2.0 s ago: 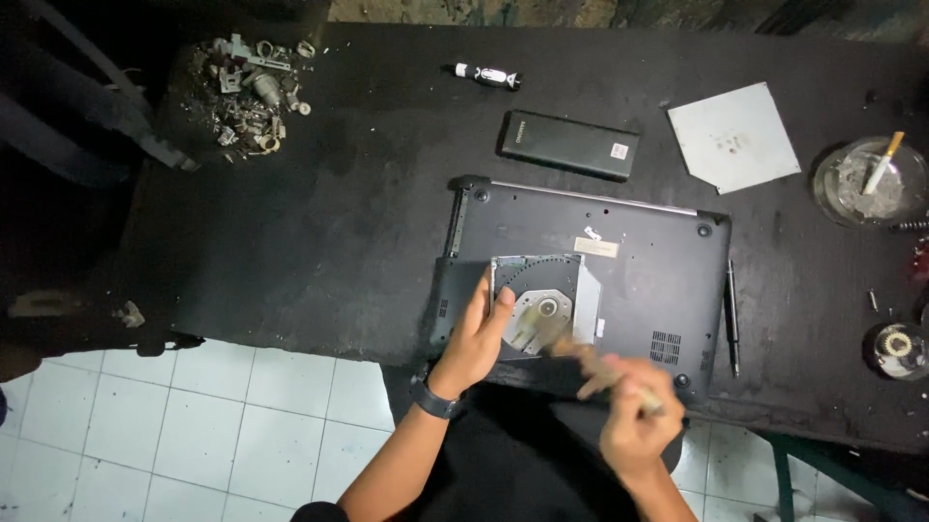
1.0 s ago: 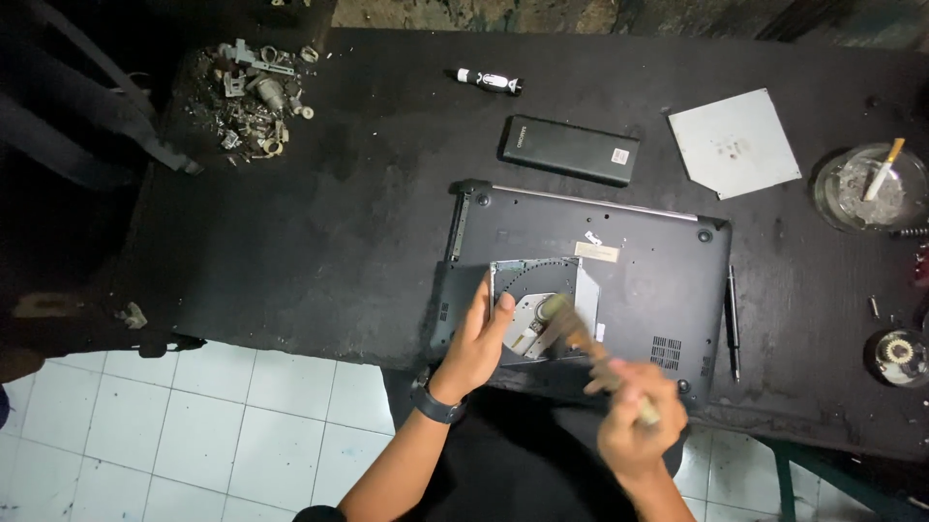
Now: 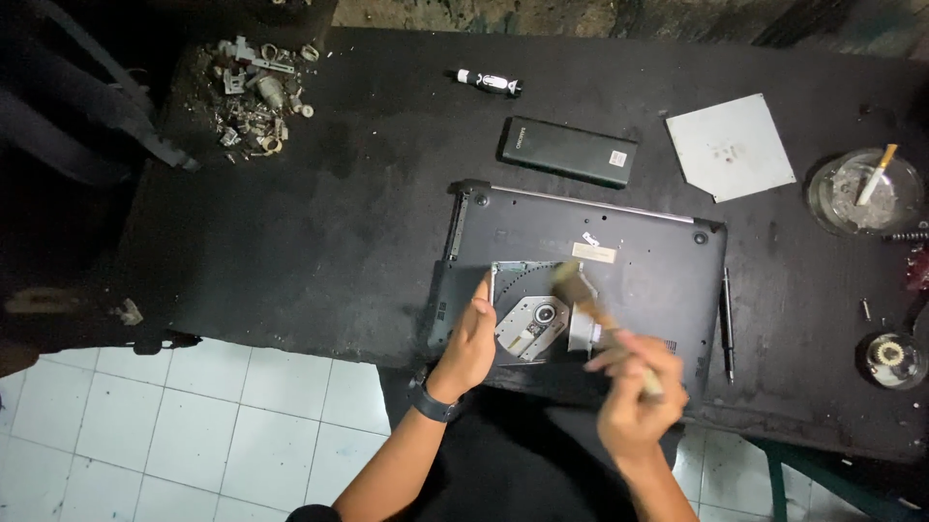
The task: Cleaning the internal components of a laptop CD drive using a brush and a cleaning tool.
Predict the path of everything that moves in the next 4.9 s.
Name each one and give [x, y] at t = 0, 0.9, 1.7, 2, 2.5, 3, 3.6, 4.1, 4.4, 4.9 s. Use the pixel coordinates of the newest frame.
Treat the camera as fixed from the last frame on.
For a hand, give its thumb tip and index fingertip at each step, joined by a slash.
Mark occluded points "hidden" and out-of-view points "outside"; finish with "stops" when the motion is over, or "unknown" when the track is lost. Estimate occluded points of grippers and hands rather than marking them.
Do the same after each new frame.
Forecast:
wooden-handled paintbrush: [607, 326] [555, 379] [543, 327] [614, 320] [602, 394] [548, 396] [552, 316] [587, 329] [646, 352] [552, 399]
left hand: [481, 296]/[493, 265] [473, 304]/[511, 249] [487, 297]/[528, 266] [493, 297]/[492, 271] [490, 295]/[487, 265] [496, 308]/[492, 271] [473, 313]/[501, 264] [475, 316]/[523, 270] [485, 314]/[522, 272] [470, 308]/[514, 264]
right hand: [637, 362]/[628, 342] [579, 387]/[559, 381] [562, 356]/[550, 333] [648, 337]/[636, 331] [630, 412]/[616, 408] [573, 409]/[558, 402] [565, 346]/[559, 326] [619, 354]/[609, 339] [689, 374]/[673, 368] [581, 415]/[568, 402]

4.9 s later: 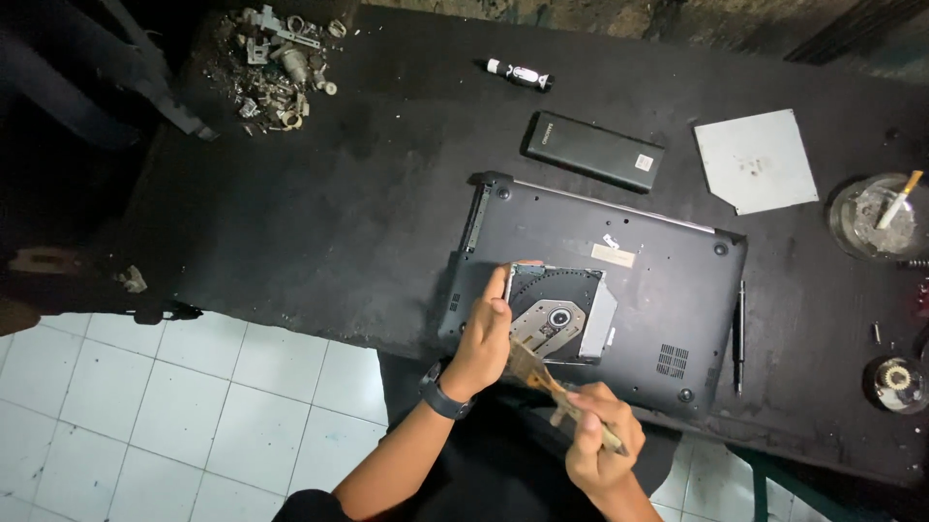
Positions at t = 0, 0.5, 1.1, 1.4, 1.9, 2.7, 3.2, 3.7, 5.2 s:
wooden-handled paintbrush: [563, 397] [627, 377] [587, 349] [588, 345] [588, 335] [581, 328] [584, 320] [578, 326] [589, 377]
left hand: [496, 299]/[539, 258] [502, 294]/[532, 254] [510, 295]/[530, 261] [504, 298]/[539, 262] [505, 296]/[535, 258] [491, 297]/[519, 256] [490, 297]/[503, 260] [491, 298]/[533, 255] [518, 284]/[538, 268]
right hand: [592, 414]/[578, 401] [675, 393]/[658, 392] [621, 366]/[614, 361] [620, 352]/[607, 350] [621, 356]/[610, 346] [611, 353]/[598, 335] [614, 350]/[600, 332] [605, 349]/[596, 331] [616, 389]/[597, 378]

